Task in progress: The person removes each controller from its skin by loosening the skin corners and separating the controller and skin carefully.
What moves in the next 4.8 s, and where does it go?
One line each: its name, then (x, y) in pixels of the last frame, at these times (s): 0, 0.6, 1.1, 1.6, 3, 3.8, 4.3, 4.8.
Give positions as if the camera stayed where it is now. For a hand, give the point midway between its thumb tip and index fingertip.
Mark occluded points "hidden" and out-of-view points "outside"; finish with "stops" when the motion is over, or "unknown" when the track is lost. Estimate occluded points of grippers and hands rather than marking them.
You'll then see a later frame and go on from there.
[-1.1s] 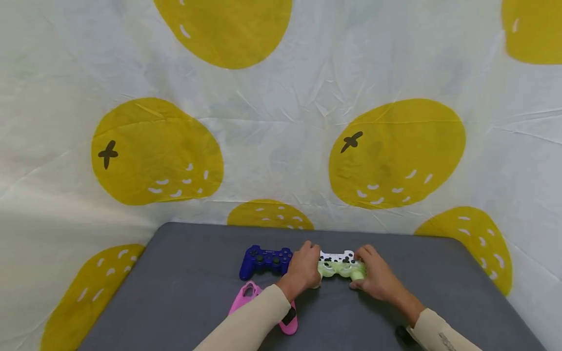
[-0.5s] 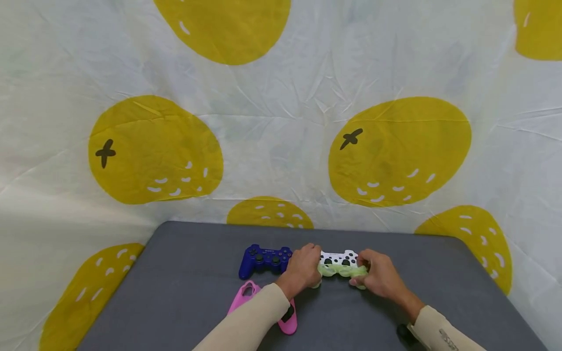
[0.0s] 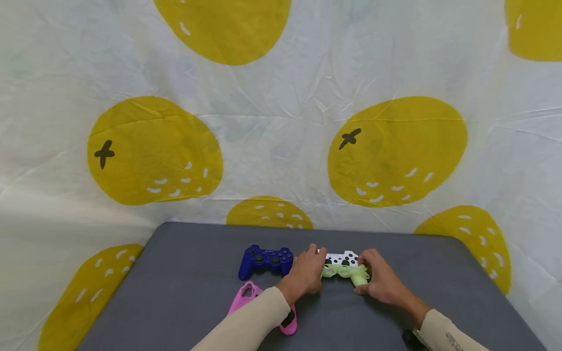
right hand: (362, 280) (364, 280) (367, 282) (365, 279) (370, 270) (367, 277) stops

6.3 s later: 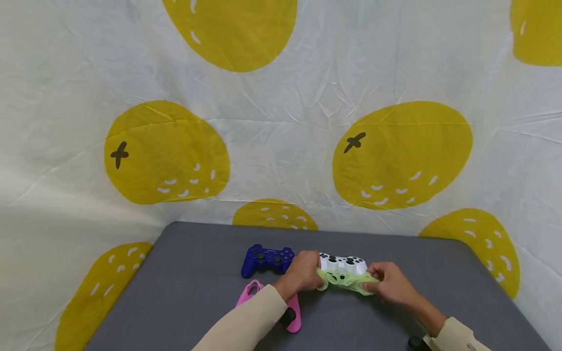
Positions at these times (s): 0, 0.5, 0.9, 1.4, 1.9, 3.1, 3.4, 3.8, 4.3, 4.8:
light green silicone controller skin: (345, 280) (345, 283) (343, 287) (343, 284) (335, 277) (326, 288) (332, 289) (333, 290) stops
left hand: (325, 279) (324, 282) (322, 288) (326, 290) (318, 284) (321, 267) (320, 273) (318, 274) (322, 279) (321, 278)
right hand: (369, 287) (368, 289) (368, 292) (367, 289) (364, 276) (350, 279) (354, 282) (358, 284) (364, 279) (366, 278)

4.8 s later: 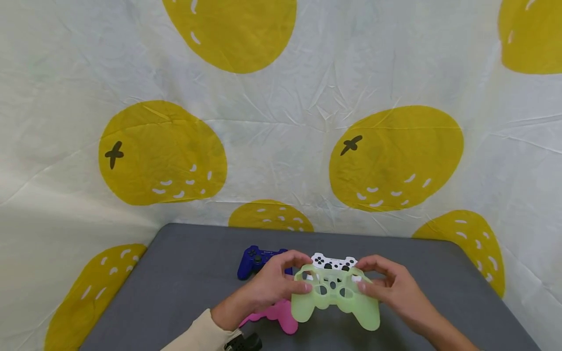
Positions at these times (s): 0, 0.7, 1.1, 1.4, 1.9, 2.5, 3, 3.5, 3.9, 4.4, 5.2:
light green silicone controller skin: (335, 292) (343, 296) (346, 301) (347, 301) (347, 303) (346, 304) stops
left hand: (319, 279) (326, 285) (329, 291) (330, 292) (331, 295) stops
right hand: (363, 279) (372, 291) (375, 295) (376, 297) (376, 299) (374, 301) (374, 302) stops

